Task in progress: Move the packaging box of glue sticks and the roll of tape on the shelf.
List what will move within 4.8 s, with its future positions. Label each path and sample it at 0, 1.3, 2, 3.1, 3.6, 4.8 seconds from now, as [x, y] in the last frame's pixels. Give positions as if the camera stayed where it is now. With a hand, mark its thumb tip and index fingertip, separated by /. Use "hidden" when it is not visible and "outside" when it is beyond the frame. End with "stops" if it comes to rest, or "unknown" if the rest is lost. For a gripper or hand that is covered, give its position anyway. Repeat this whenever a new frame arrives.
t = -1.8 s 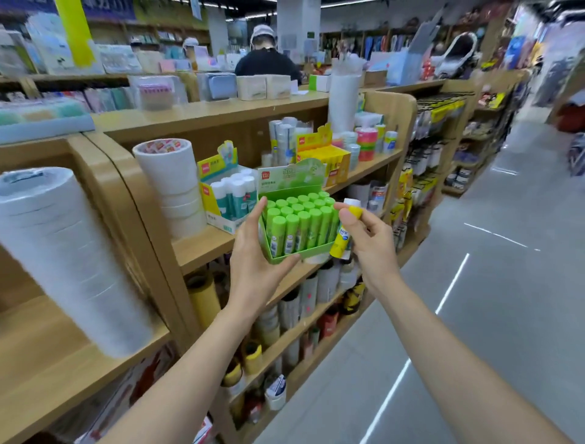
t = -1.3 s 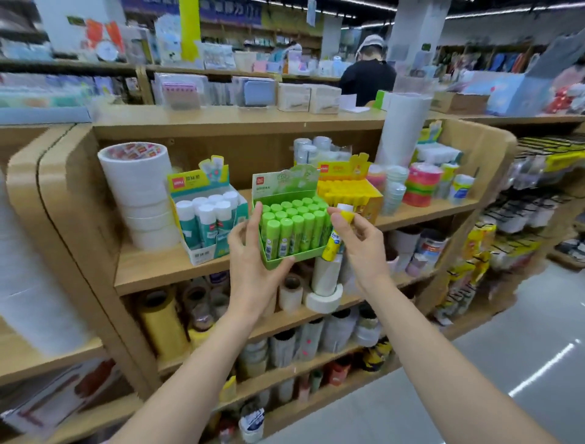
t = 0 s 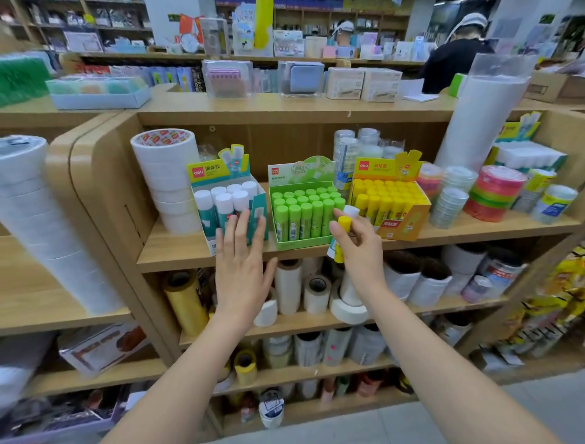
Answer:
yellow glue stick: [342, 240] [418, 225] [443, 209] [397, 194] [386, 209] hidden
teal glue stick with white cap: [346, 224] [369, 221] [375, 235] [342, 199] [342, 201] [330, 209]
left hand: [272, 257]/[256, 216] [373, 229]/[368, 217] [378, 237]/[374, 228] [348, 205]/[337, 198] [346, 206]/[335, 197] [332, 219]/[320, 206]
right hand: [331, 223]/[330, 211] [414, 208]/[398, 210] [454, 181]/[427, 188] [382, 191]/[390, 190] [376, 202]/[382, 203] [328, 207]/[326, 189]

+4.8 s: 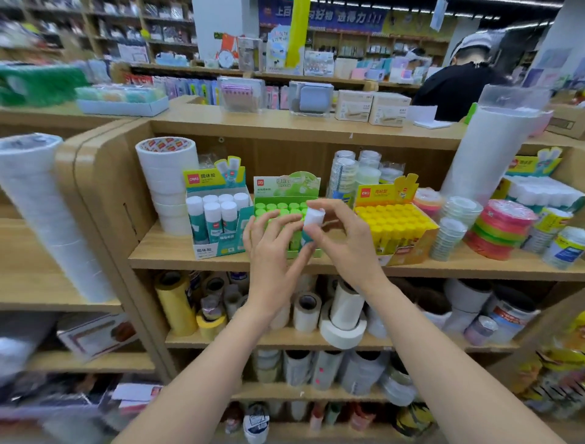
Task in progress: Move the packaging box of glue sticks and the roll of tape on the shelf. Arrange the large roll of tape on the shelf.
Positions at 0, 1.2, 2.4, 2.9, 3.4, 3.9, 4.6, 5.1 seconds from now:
green display box of glue sticks: [283, 206] [283, 206] [289, 212] [302, 205] [299, 210] stops
teal glue stick with white cap: [311, 227] [196, 218] hidden hidden hidden hidden hidden hidden
yellow display box of glue sticks: [395, 227] [395, 227] [395, 227] [395, 227] [395, 227] [384, 220] [377, 226] [377, 226]
teal display box of glue sticks: [218, 216] [215, 209] [223, 215] [241, 206] stops
left hand: [311, 237]/[303, 222] [203, 247]/[190, 220] [230, 256]/[188, 215] [242, 244]/[211, 200] [277, 231]/[262, 192] [424, 237]/[419, 216] [475, 231]/[461, 204] [489, 184]/[468, 155]
right hand: [307, 225]/[308, 207] [191, 220]/[200, 208] [261, 242]/[262, 206] [281, 228]/[278, 193] [307, 210]/[314, 180] [465, 225]/[473, 202] [502, 223]/[500, 202] [502, 170]/[514, 149]

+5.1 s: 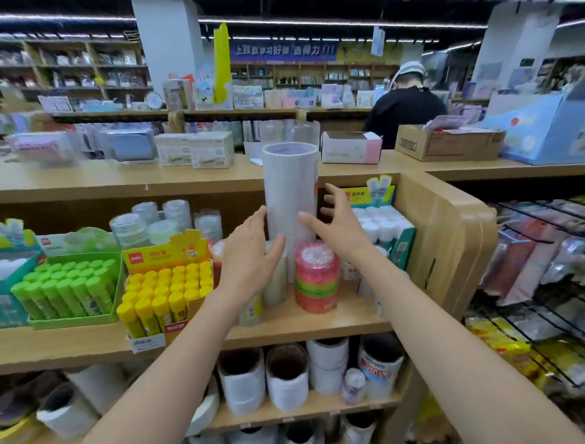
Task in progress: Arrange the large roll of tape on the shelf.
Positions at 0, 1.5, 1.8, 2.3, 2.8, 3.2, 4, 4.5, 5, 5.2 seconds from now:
wrapped tape stack with orange label: [291, 201] [352, 134] [313, 175] outside hidden hidden outside outside outside outside
left hand: [283, 231]/[261, 199] [293, 232]/[253, 181] [302, 316]/[243, 236] outside unknown
right hand: [297, 213]/[325, 185] [315, 159]/[353, 147] [285, 214]/[347, 181] outside/[103, 412] unknown

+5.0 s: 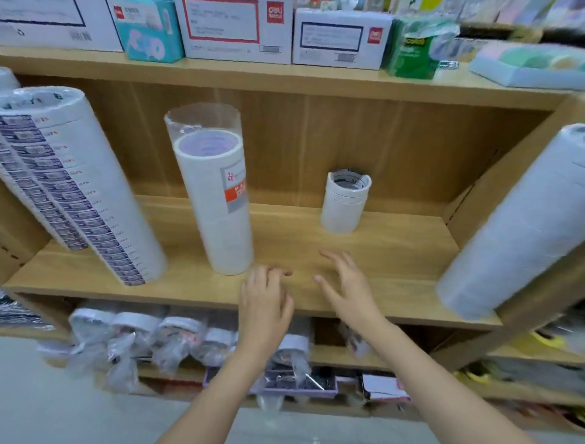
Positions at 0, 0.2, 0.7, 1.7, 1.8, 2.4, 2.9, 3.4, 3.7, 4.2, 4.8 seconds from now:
short white tape stack with red-patterned core: outside outside outside outside outside outside outside outside outside outside [364, 288]
left hand: [286, 295]/[288, 275] [347, 315]/[335, 291] [449, 357]/[449, 333] outside outside outside outside outside outside outside [345, 339]/[317, 293]
right hand: [316, 274]/[319, 250] [361, 305]/[361, 279] [499, 348]/[482, 337] outside outside outside outside outside outside outside [361, 352]/[392, 266]

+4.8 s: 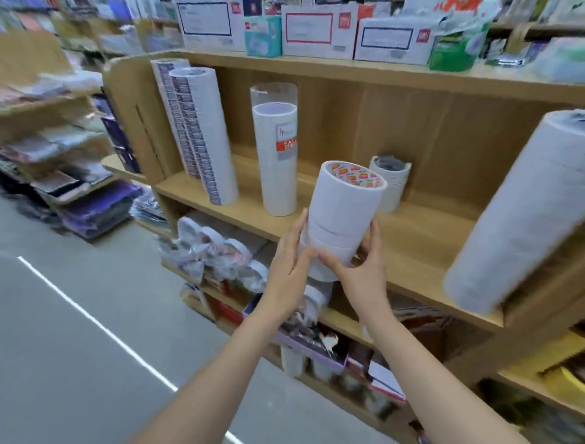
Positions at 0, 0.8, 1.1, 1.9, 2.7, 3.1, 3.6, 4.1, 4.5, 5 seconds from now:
wrapped tape stack with orange label: [277, 156] [277, 156] [277, 156] [277, 156] [277, 156] [277, 156] [277, 156] [280, 153] [260, 142] [248, 137]
short white tape stack with red-patterned core: [340, 218] [353, 194] stops
tall tape stack with purple labels: [207, 137] [207, 137] [207, 137] [207, 137] [214, 119] [207, 115] stops
left hand: [312, 242]/[305, 211] [331, 207]/[331, 189] [325, 211]/[328, 191] [184, 192]/[184, 172] [190, 167]/[189, 146] [187, 170]/[189, 144] [189, 167]/[192, 147] [255, 184]/[260, 153] [239, 173]/[237, 144] [225, 175]/[227, 148]
right hand: [317, 250]/[368, 209] [336, 216]/[372, 189] [342, 209]/[384, 191] [200, 184]/[234, 162] [210, 158]/[235, 143] [200, 151]/[232, 142] [205, 153]/[227, 140] [262, 170]/[296, 164] [241, 166]/[271, 152] [227, 155]/[260, 145]

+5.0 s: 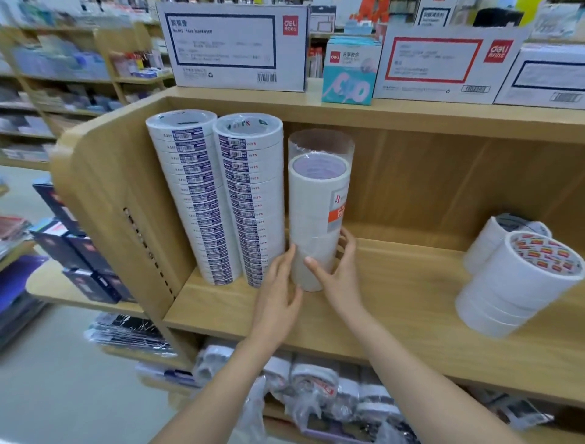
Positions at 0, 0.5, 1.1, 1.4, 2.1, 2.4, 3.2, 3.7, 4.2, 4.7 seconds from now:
short white tape stack with red-patterned core: [514, 284] [514, 284] [512, 284] [514, 276] [525, 276] stops
tall stack of plain white tape rolls: outside outside outside outside outside outside outside [582, 303] [400, 226] [375, 210]
left hand: [298, 283]/[292, 242] [344, 308]/[355, 284] [486, 335]/[473, 284] [515, 327]/[470, 277] outside outside outside [561, 383]/[502, 337] [386, 286]/[358, 257] [325, 264]/[317, 236]
right hand: [303, 256]/[338, 227] [375, 299]/[390, 279] [509, 320]/[530, 304] [520, 316]/[529, 294] outside outside outside [540, 397]/[548, 331] [377, 300]/[401, 262] [353, 276]/[384, 245]

